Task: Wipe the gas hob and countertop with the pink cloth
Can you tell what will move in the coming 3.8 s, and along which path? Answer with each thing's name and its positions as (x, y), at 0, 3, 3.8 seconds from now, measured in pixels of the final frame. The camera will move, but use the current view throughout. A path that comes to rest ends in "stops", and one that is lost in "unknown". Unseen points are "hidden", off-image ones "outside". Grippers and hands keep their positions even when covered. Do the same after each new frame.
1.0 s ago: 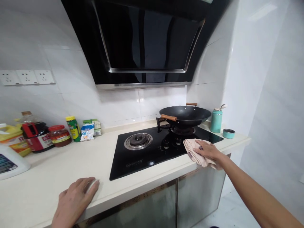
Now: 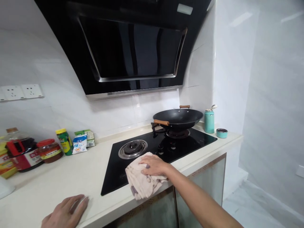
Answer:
pink cloth: (144, 176) hidden (133, 172)

